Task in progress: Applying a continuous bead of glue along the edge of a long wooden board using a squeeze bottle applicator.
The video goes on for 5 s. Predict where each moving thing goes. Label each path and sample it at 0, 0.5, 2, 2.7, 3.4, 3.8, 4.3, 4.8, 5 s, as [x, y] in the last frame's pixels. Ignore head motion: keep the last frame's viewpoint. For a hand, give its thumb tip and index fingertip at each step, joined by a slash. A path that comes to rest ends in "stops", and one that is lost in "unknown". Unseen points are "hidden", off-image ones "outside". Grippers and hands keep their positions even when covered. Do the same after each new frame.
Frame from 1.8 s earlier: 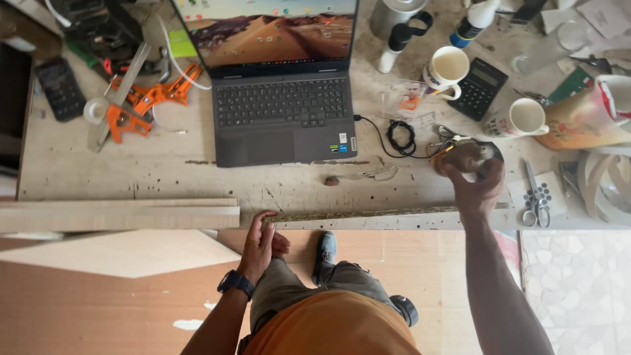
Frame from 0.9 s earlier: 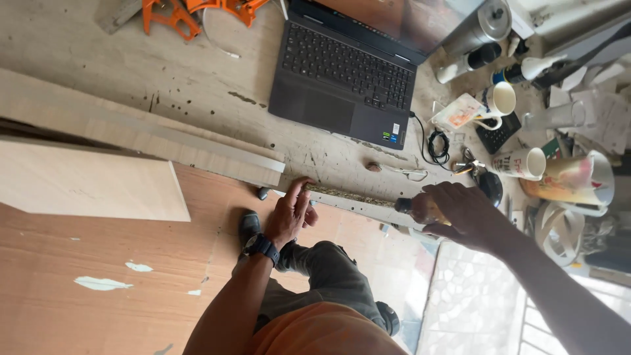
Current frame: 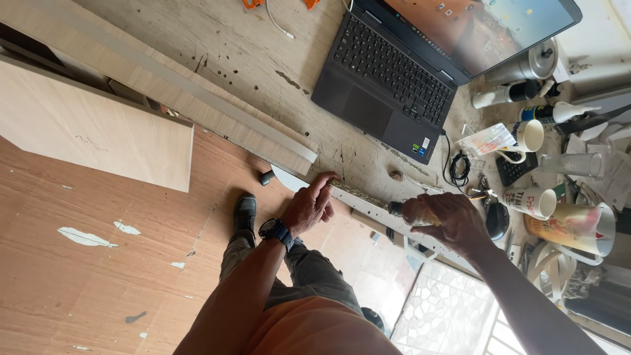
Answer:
amber glue squeeze bottle: [418, 212] [421, 213] [460, 241] [479, 253] [489, 260] [497, 263] [509, 268] [559, 271] [535, 252]
long board with raw chipboard edge: [396, 216] [398, 217] [416, 218] [418, 220] [421, 222] [420, 222] [418, 221] [419, 223] [414, 222]
right hand: [414, 229]/[421, 200] [417, 229]/[424, 202] [455, 257]/[466, 234] [471, 266]/[484, 249] [481, 270]/[494, 256] [488, 271]/[501, 258] [499, 279]/[516, 266] [558, 267]/[563, 264] [544, 254]/[554, 251]

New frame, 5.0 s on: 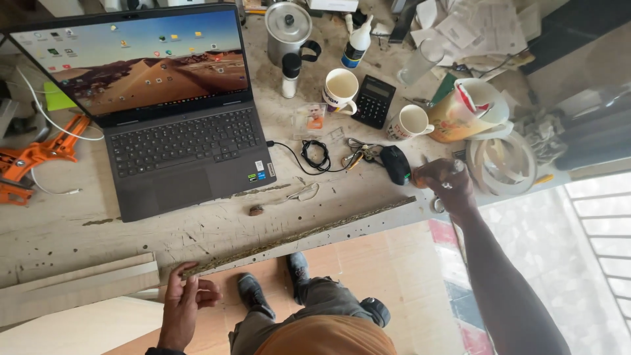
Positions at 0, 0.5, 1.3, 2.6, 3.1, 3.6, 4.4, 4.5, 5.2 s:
glue-spreading toothbrush: [276, 203] [276, 203] [404, 222] [358, 235] [343, 241] [327, 247] [290, 262] [272, 271] [273, 253]
right hand: [424, 179]/[429, 171] [295, 209]/[287, 194] [408, 237]/[408, 222] [364, 252]/[360, 238] [346, 257]/[345, 242] [332, 262]/[329, 248] [289, 283]/[286, 274] [281, 291]/[272, 275] [281, 258]/[274, 255]

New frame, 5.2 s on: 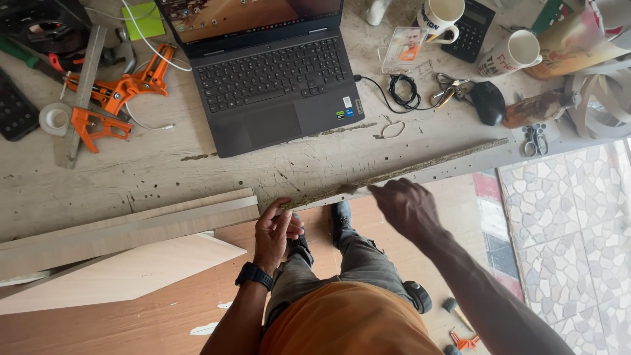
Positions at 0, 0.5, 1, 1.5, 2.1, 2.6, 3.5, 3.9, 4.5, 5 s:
long board with raw chipboard edge: [392, 176] [396, 174] [396, 176] [397, 178] [398, 174] [398, 176] [397, 177] [399, 174] [406, 173] [406, 174]
glue-spreading toothbrush: [366, 188] [368, 182] [394, 170] [406, 164] [428, 152] [444, 145] [465, 140] [451, 127] [435, 134] [438, 132]
right hand: [381, 192]/[370, 190] [383, 190]/[376, 189] [412, 175]/[403, 175] [429, 166]/[419, 166] [459, 148]/[452, 153] [476, 140]/[469, 144] [497, 142]/[488, 142] [483, 126]/[472, 122] [455, 130]/[449, 128] [523, 126]/[564, 126]

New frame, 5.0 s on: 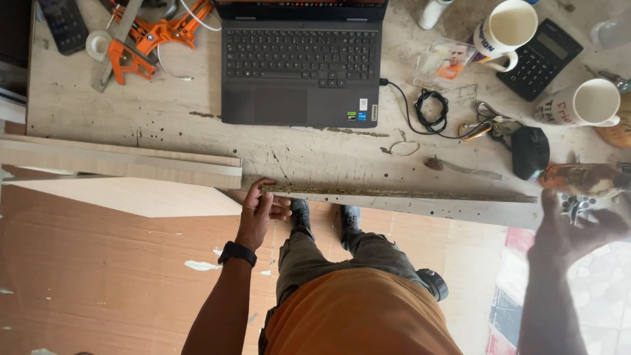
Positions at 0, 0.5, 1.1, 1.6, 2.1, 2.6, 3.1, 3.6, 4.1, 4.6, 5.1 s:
amber glue squeeze bottle: [587, 179] [505, 185] [415, 190] [411, 188] [424, 190] [457, 193] [486, 196] [558, 215] [590, 210] [583, 209] [583, 209]
long board with raw chipboard edge: [396, 196] [380, 192] [333, 194] [329, 195] [334, 194] [342, 194] [352, 193] [377, 196] [394, 193] stops
glue-spreading toothbrush: [460, 169] [460, 169] [460, 169] [460, 169] [460, 169] [460, 169] [460, 169] [460, 169] [460, 169] [453, 161] [482, 207]
left hand: [270, 191]/[275, 185] [265, 190]/[273, 182] [257, 192]/[271, 184] [255, 193]/[270, 183] [256, 192]/[272, 183] [259, 192]/[273, 181] [262, 192]/[273, 183] [266, 193]/[276, 184] [275, 191]/[279, 184] [276, 191]/[280, 184] [271, 192]/[276, 181]
right hand: [550, 191]/[597, 208] [538, 193]/[536, 175] [388, 215]/[386, 176] [382, 211]/[386, 175] [397, 213]/[403, 178] [432, 217]/[444, 187] [468, 220]/[481, 188] [529, 232]/[554, 208] [564, 215]/[626, 206] [472, 154]/[470, 156] [494, 215]/[486, 209]

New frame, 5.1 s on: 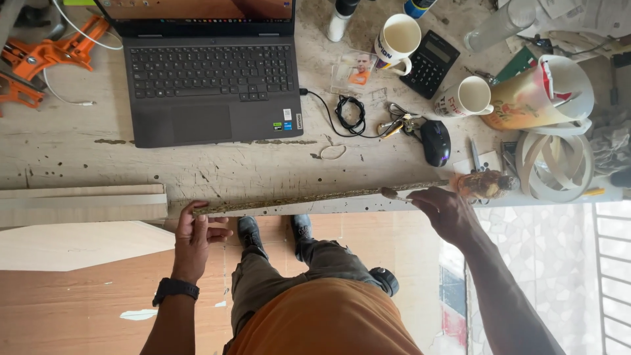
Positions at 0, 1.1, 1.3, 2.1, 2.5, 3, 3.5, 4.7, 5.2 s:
glue-spreading toothbrush: [407, 197] [394, 186] [392, 185] [363, 187] [344, 192] [328, 197] [295, 196] [405, 198] [452, 221]
right hand: [414, 201]/[408, 198] [403, 188]/[401, 188] [400, 191]/[399, 187] [367, 194]/[366, 190] [347, 200]/[346, 194] [325, 203]/[326, 199] [285, 204]/[285, 199] [413, 208]/[412, 206] [452, 233]/[450, 236]

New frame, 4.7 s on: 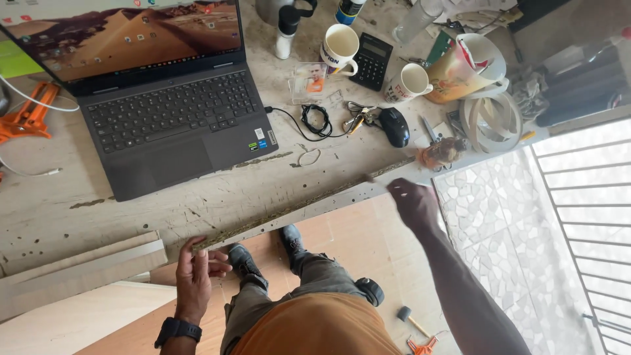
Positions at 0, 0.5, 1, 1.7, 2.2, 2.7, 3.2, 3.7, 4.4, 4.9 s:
long board with raw chipboard edge: [308, 205] [306, 203] [296, 203] [306, 205] [313, 192] [269, 189] [138, 205] [138, 205] [138, 205] [46, 224]
glue-spreading toothbrush: [384, 183] [431, 193] [418, 309] [423, 171] [401, 167] [378, 164] [288, 179] [176, 232] [256, 181] [166, 206]
light wood board with edge banding strip: [84, 273] [84, 273] [84, 273] [84, 273] [84, 273] [84, 273] [84, 273] [64, 269] outside [16, 258]
left hand: [202, 250]/[206, 238] [201, 250]/[204, 238] [198, 248]/[199, 237] [215, 255]/[187, 251] [204, 233]/[170, 232] [238, 233]/[198, 216] [168, 291]/[174, 280] outside outside outside
right hand: [394, 188]/[392, 187] [431, 202]/[430, 205] [406, 313]/[421, 287] [417, 185]/[415, 174] [407, 182]/[413, 168] [364, 188]/[369, 167] [277, 201]/[274, 183] [171, 254]/[167, 254] [228, 206]/[254, 179] [160, 214]/[161, 204]

